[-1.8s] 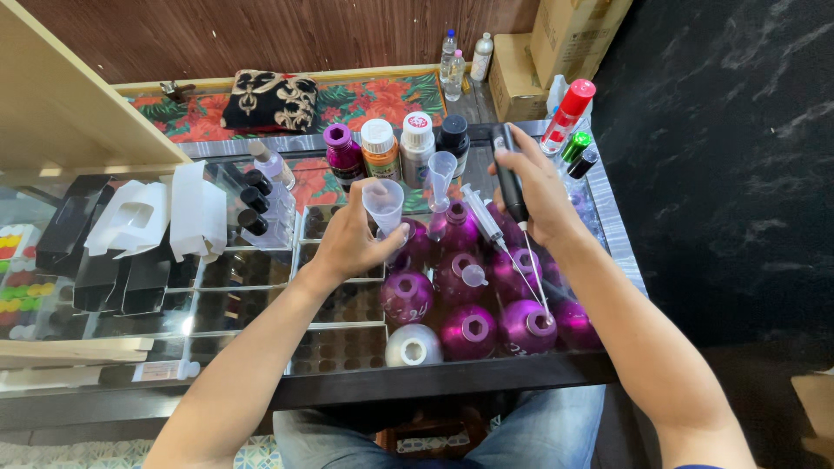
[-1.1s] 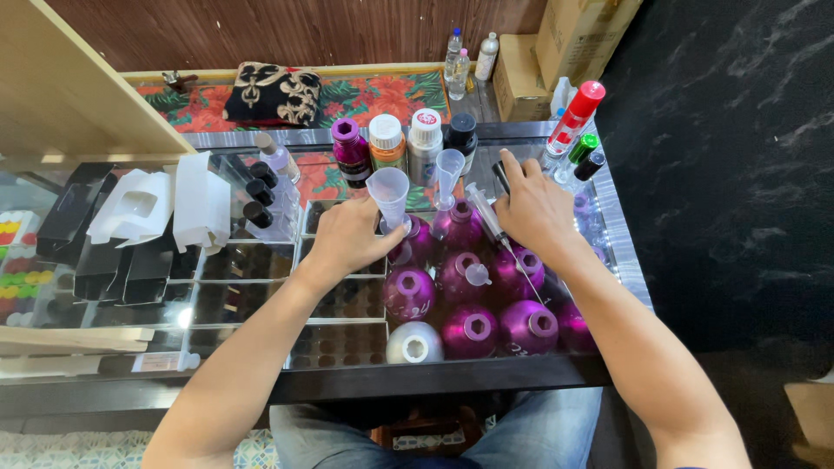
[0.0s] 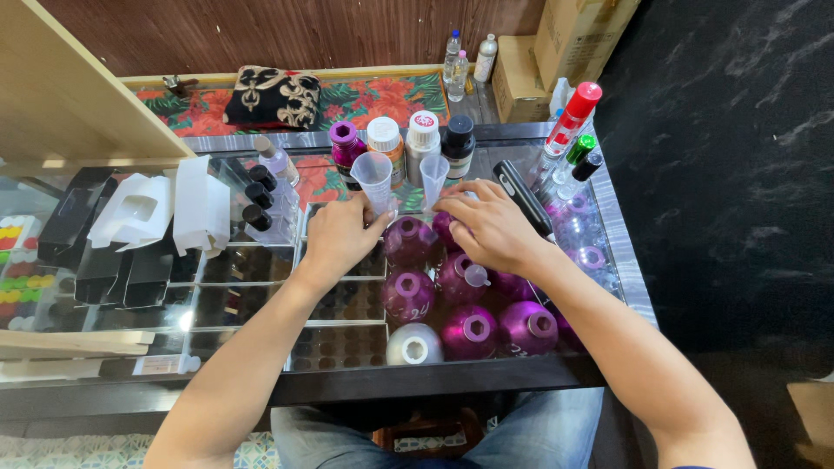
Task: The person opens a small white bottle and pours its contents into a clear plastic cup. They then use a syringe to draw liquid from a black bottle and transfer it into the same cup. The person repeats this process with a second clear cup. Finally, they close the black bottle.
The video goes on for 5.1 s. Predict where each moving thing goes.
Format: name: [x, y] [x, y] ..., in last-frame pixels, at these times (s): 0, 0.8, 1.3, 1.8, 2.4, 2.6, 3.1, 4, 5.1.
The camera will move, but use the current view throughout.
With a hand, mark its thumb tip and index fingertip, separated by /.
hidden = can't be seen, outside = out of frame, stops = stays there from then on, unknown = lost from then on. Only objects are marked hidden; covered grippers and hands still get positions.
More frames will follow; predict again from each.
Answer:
small clear measuring cup: [433, 180] [421, 185] [408, 172] stops
black bottle with white label: [457, 147] [457, 147] [469, 170] [441, 219] [436, 236] stops
black screw cap: [460, 126] [460, 126] [462, 158] [444, 200] [439, 217] stops
left hand: [392, 217]/[367, 225] [428, 246]/[423, 224] [424, 241]/[416, 215] [437, 252]/[415, 208] [439, 262]/[431, 224] stops
right hand: [454, 224]/[437, 209] [465, 186]/[472, 133] [455, 181]/[471, 161] [437, 219]/[445, 178] [424, 230]/[428, 201] [425, 229]/[427, 200] [434, 232]/[423, 195] [433, 231]/[430, 193] [431, 229]/[432, 190]

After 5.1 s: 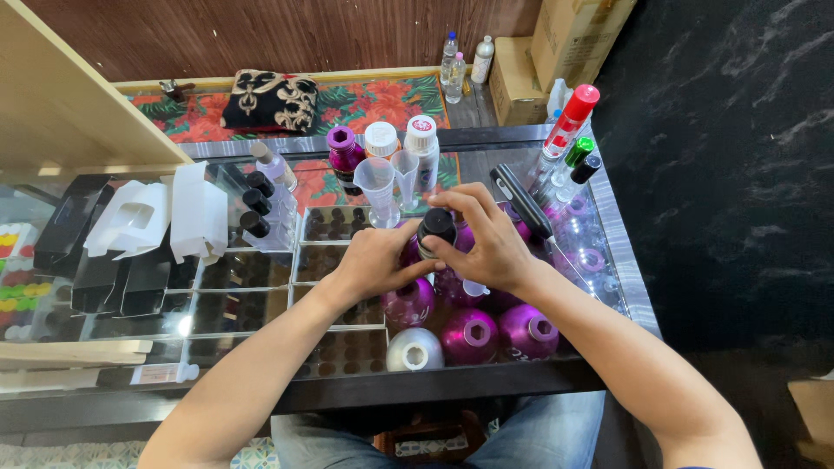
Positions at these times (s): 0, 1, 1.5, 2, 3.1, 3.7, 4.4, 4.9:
black bottle with white label: [437, 238] [437, 239] [436, 238] [431, 250] stops
black screw cap: [438, 220] [457, 184] [454, 203] hidden [449, 199] stops
left hand: [440, 266]/[428, 228] [440, 266]/[427, 229] [440, 266]/[428, 227] [442, 278]/[430, 236] [446, 278]/[432, 242] stops
right hand: [430, 234]/[430, 195] [455, 198]/[458, 192] [453, 202]/[451, 178] [430, 232]/[442, 219] [440, 232]/[470, 238] [439, 236]/[470, 241] stops

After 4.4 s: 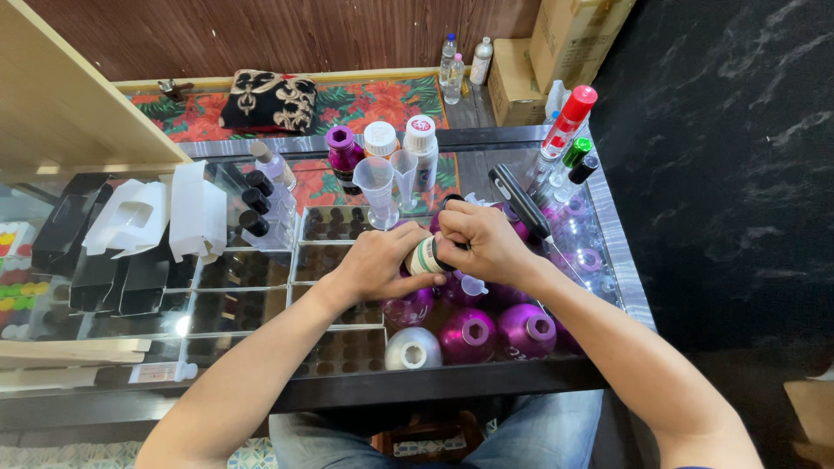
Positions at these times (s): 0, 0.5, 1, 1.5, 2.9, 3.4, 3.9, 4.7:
translucent inner bottle plug: hidden hidden [443, 231] [449, 197] stops
clear syringe with long needle: [480, 212] [480, 212] [480, 212] [480, 212] [475, 212] [499, 165] [503, 159] [518, 166]
left hand: [443, 281]/[432, 244] [442, 280]/[435, 243] [440, 277]/[432, 234] stops
right hand: [436, 240]/[466, 242] [431, 236]/[467, 238] [426, 243]/[444, 232] [451, 206]/[452, 204] [472, 220]/[479, 200] [513, 150]/[499, 144] [525, 147]/[512, 136] [556, 139]/[534, 130]

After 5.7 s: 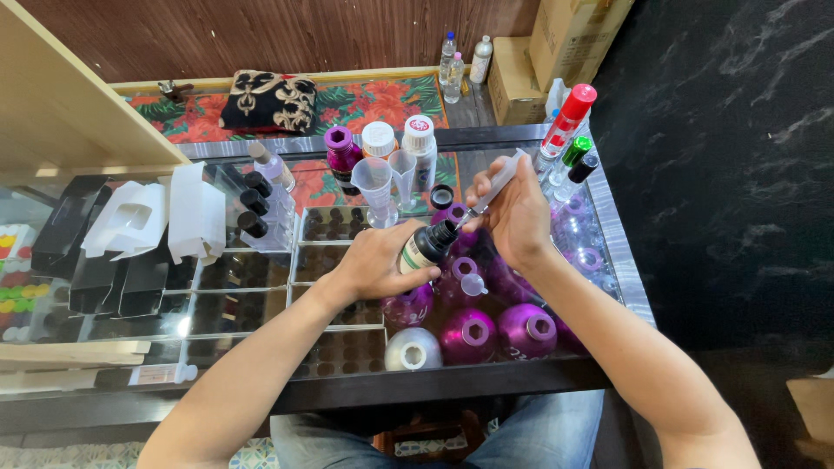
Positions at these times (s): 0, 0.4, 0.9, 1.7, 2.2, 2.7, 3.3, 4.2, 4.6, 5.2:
clear syringe with long needle: [495, 186] [495, 189] [496, 194] [498, 194] [499, 196] [500, 199] [501, 198] [501, 175] [516, 158] [511, 158]
right hand: [528, 155]/[491, 164] [530, 158]/[495, 170] [539, 156]/[499, 172] [550, 153]/[501, 178] [557, 152]/[503, 183] [565, 151]/[507, 185] [567, 152]/[508, 187] [523, 164]/[503, 152] [535, 139]/[527, 126] [529, 139]/[521, 132]

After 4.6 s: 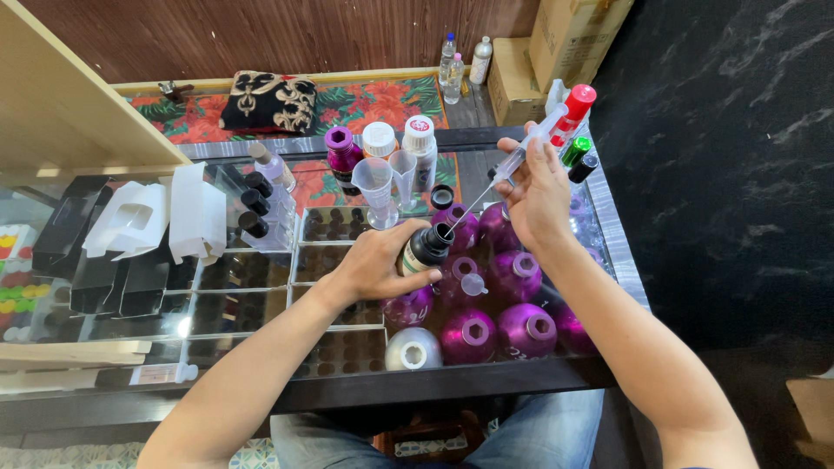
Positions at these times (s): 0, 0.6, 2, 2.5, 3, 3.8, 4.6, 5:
large clear measuring cup: [375, 189] [375, 189] [355, 181] stops
small clear measuring cup: [404, 176] [404, 176] [404, 176] [403, 177] [410, 196] [408, 207] [399, 231] [397, 228]
black bottle with white label: [425, 250] [426, 248] [446, 245] stops
clear syringe with long needle: [516, 159] [511, 159] [506, 162] [504, 161] [503, 162] [500, 163] [496, 159] [493, 161]
left hand: [440, 276]/[432, 231] [440, 272]/[437, 224] [374, 227]/[386, 215] [406, 232]/[413, 208] [418, 231]/[392, 226] [413, 230]/[408, 193] [390, 224]/[406, 229] [386, 217]/[409, 232]
right hand: [535, 139]/[527, 127] [529, 140]/[521, 132] [524, 144]/[513, 136] [523, 145]/[512, 137] [524, 144]/[514, 137] [522, 144]/[513, 136] [515, 147]/[561, 130] [517, 147]/[559, 125]

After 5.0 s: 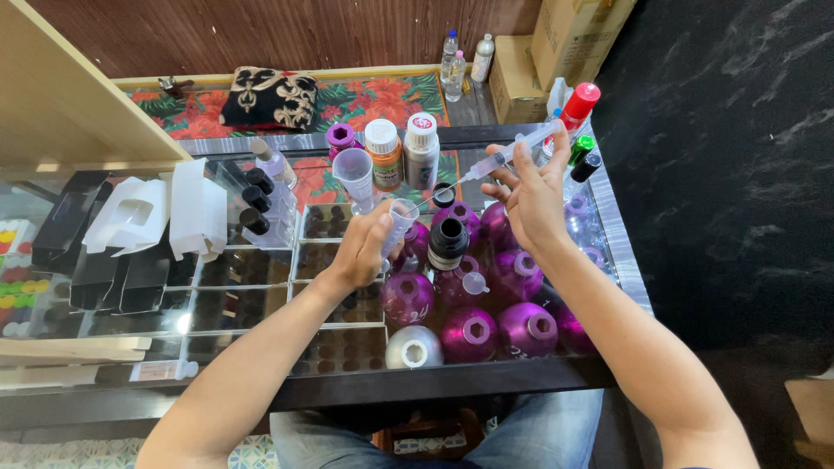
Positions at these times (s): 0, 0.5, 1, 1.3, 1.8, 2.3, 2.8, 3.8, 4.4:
left hand: [387, 215]/[411, 230] [389, 213]/[413, 229] [389, 212]/[413, 228] [389, 210]/[411, 228] [390, 211]/[414, 225] [395, 215]/[413, 214] [398, 219]/[411, 210] [390, 216]/[411, 215] [410, 231]/[410, 213]
right hand: [519, 145]/[562, 124] [521, 146]/[559, 124] [522, 147]/[561, 124] [522, 146]/[562, 124] [524, 147]/[561, 125] [528, 145]/[562, 124] [533, 143]/[565, 125] [540, 143]/[569, 125] [541, 142]/[569, 125]

